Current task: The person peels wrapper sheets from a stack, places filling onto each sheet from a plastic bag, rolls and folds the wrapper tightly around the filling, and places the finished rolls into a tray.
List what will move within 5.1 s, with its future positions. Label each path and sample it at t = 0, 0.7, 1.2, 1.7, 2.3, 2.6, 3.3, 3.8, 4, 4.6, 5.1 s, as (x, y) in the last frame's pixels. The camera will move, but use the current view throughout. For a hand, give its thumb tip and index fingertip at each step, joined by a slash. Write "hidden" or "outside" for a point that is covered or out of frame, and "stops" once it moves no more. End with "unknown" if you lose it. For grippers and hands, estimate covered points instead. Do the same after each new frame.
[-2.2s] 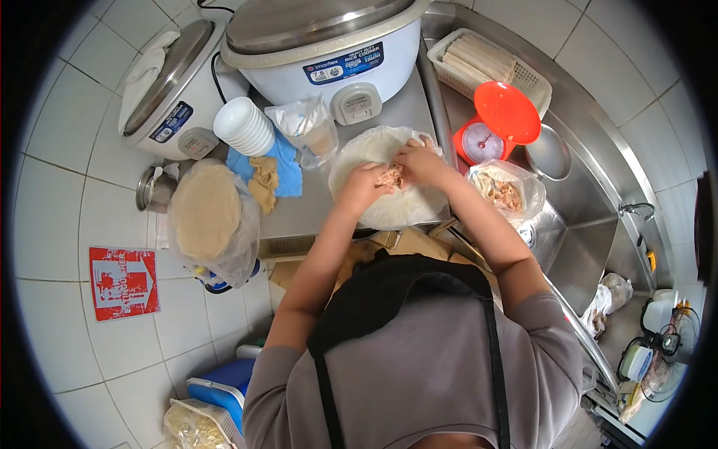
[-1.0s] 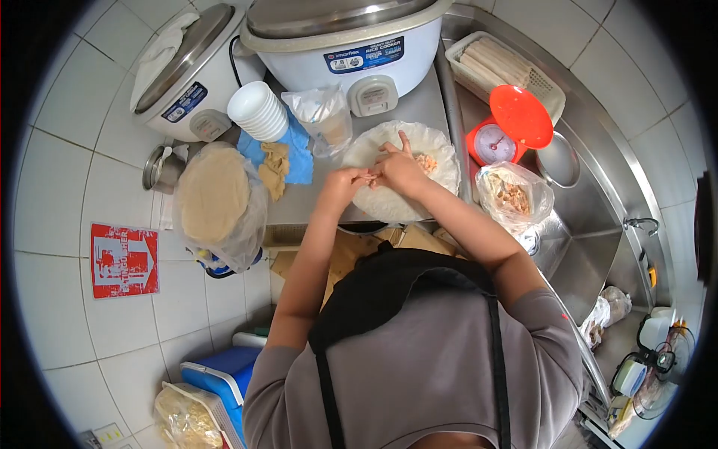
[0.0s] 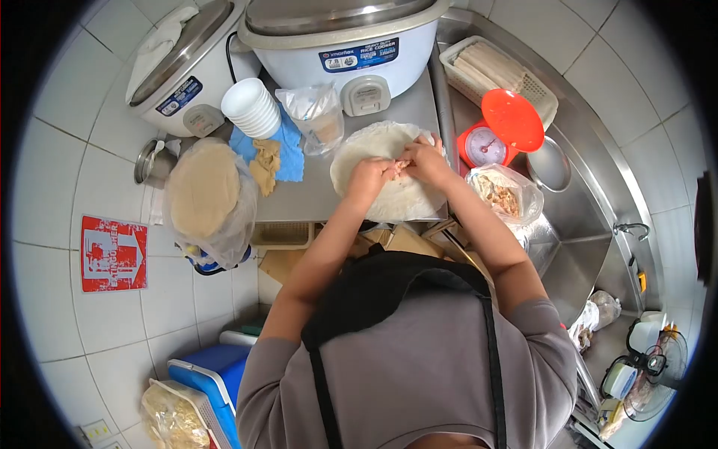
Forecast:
left hand: (394, 172)/(393, 164) (414, 170)/(414, 156) (423, 163)/(423, 156) (420, 165)/(417, 159) (428, 159)/(425, 149) (423, 174)/(420, 163) (386, 183)/(382, 169) (373, 182)/(367, 167) (361, 188)/(359, 173) (355, 189)/(354, 172) (396, 169)/(397, 164)
right hand: (404, 175)/(399, 164) (421, 168)/(416, 158) (428, 174)/(423, 157) (428, 168)/(422, 157) (432, 164)/(427, 157) (431, 165)/(424, 160) (402, 177)/(397, 165) (380, 183)/(375, 169) (374, 183)/(372, 171) (418, 169)/(413, 150) (410, 168)/(406, 161)

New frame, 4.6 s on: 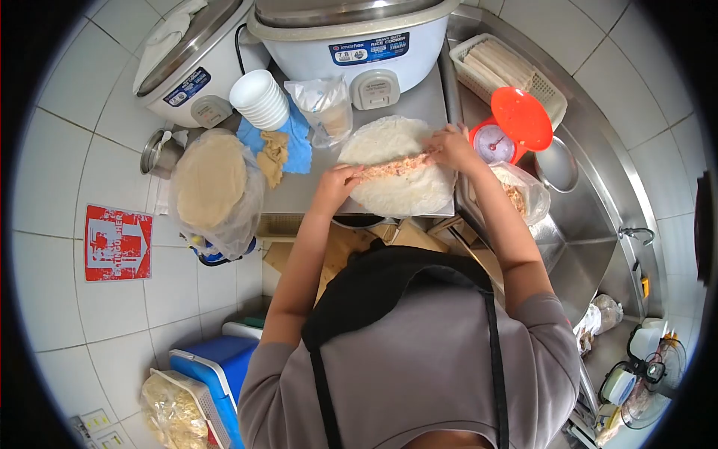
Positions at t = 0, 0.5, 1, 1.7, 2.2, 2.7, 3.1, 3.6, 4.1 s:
left hand: (362, 183)/(362, 165) (404, 163)/(405, 159) (414, 170)/(412, 155) (385, 147)/(381, 132) (400, 213)/(401, 205) (381, 192)/(386, 186) (376, 181)/(373, 179) (380, 131)/(373, 130) (381, 120)/(387, 131)
right hand: (426, 164)/(422, 145) (418, 163)/(414, 156) (420, 171)/(414, 157) (441, 158)/(436, 146) (453, 151)/(446, 144) (446, 172)/(440, 167) (446, 168)/(437, 163) (378, 169)/(379, 166) (355, 184)/(362, 178)

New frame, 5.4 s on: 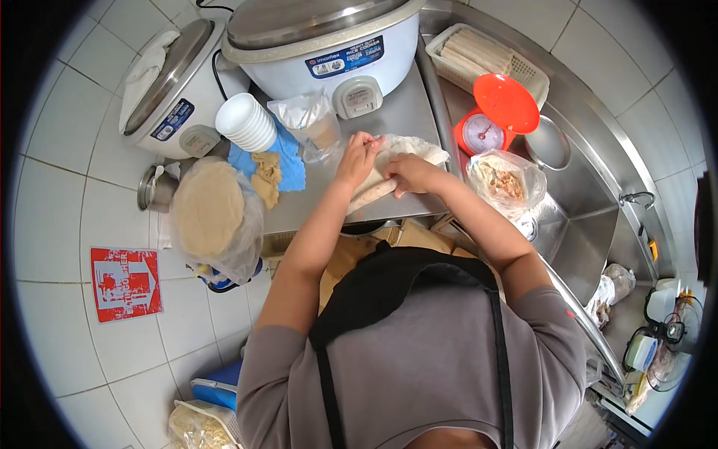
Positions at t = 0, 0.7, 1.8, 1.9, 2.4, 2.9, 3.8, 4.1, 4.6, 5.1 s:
right hand: (397, 195)/(389, 179) (380, 145)/(377, 140) (390, 198)/(382, 184) (387, 199)/(384, 190) (383, 196)/(382, 191) (404, 197)/(398, 186) (413, 176)/(412, 174) (402, 179)/(398, 175) (391, 176)/(389, 169) (400, 167)/(401, 162)

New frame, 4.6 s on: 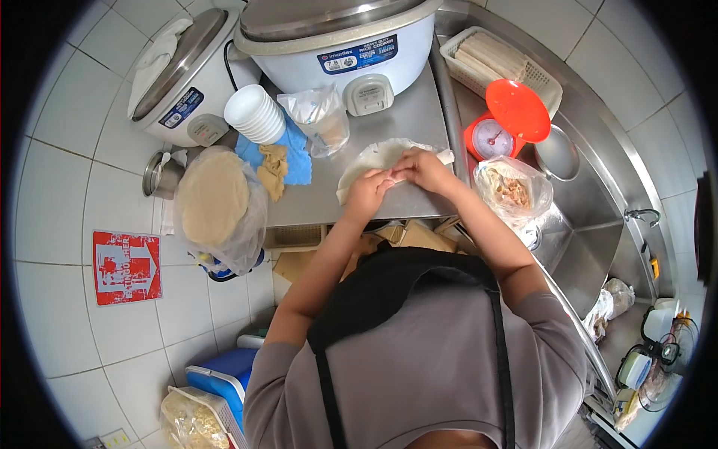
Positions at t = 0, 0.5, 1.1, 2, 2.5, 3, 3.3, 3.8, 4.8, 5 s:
round white wrapper sheet: (393, 169) (389, 172) (397, 171) (386, 174) (393, 168) (391, 172) (390, 186) (389, 176) (388, 140) (402, 122)
left hand: (392, 183)/(391, 169) (356, 201)/(351, 185) (356, 200)/(350, 185) (355, 199)/(348, 188) (354, 200)/(339, 181) (384, 192)/(380, 177) (377, 204)/(377, 185) (383, 187)/(383, 171) (413, 140)/(403, 121) (427, 121)/(423, 110)
right hand: (398, 176)/(396, 169) (407, 168)/(409, 163) (568, 149)/(572, 163) (374, 163)/(403, 141) (343, 191)/(352, 170) (409, 178)/(404, 165) (409, 191)/(404, 183) (393, 174)/(391, 170) (412, 139)/(398, 106) (424, 130)/(422, 104)

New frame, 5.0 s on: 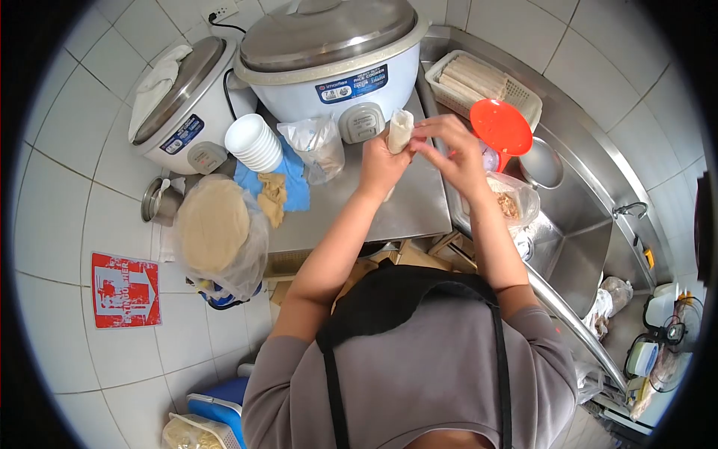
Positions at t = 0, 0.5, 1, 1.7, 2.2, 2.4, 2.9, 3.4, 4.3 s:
round white wrapper sheet: (396, 146) (382, 153) (369, 190) (364, 192) (357, 177) (352, 171) (342, 166) (343, 149) (359, 202)
left hand: (418, 144)/(414, 134) (411, 142)/(401, 142) (404, 176)/(389, 176) (388, 161)/(380, 161) (382, 141)/(376, 136) (382, 139)/(374, 133) (333, 101)/(331, 104) (341, 113)/(335, 123) (374, 162)/(369, 161)
right hand: (417, 152)/(415, 128) (386, 164)/(389, 147) (402, 156)/(379, 155) (364, 149)/(361, 145) (364, 140)/(360, 141) (361, 134)/(354, 132) (343, 125)/(337, 123) (353, 172)/(352, 148) (358, 185)/(348, 178)

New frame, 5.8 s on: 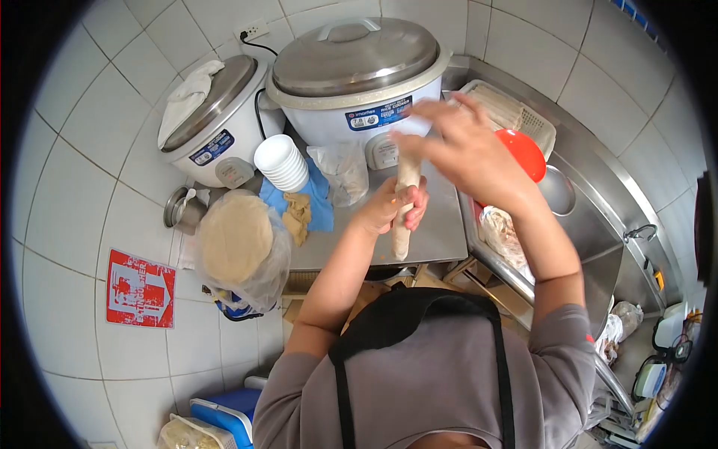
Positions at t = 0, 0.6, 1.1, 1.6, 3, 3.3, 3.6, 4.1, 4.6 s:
round white wrapper sheet: (406, 195) (398, 196) (402, 222) (398, 229) (382, 200) (378, 192) (392, 208) (392, 203) (410, 228)
left hand: (412, 191)/(417, 203) (420, 175)/(417, 175) (430, 223)/(422, 211) (428, 221)/(417, 216) (348, 150)/(363, 166) (382, 164)/(377, 176) (400, 178)/(397, 183) (339, 192)/(385, 193) (354, 214)/(372, 211)
right hand: (434, 163)/(401, 141) (409, 196)/(408, 178) (428, 201)/(399, 189) (417, 204)/(403, 210) (386, 223)/(387, 206) (394, 205)/(397, 183) (386, 204)/(381, 181) (405, 221)/(405, 206) (419, 235)/(412, 220)

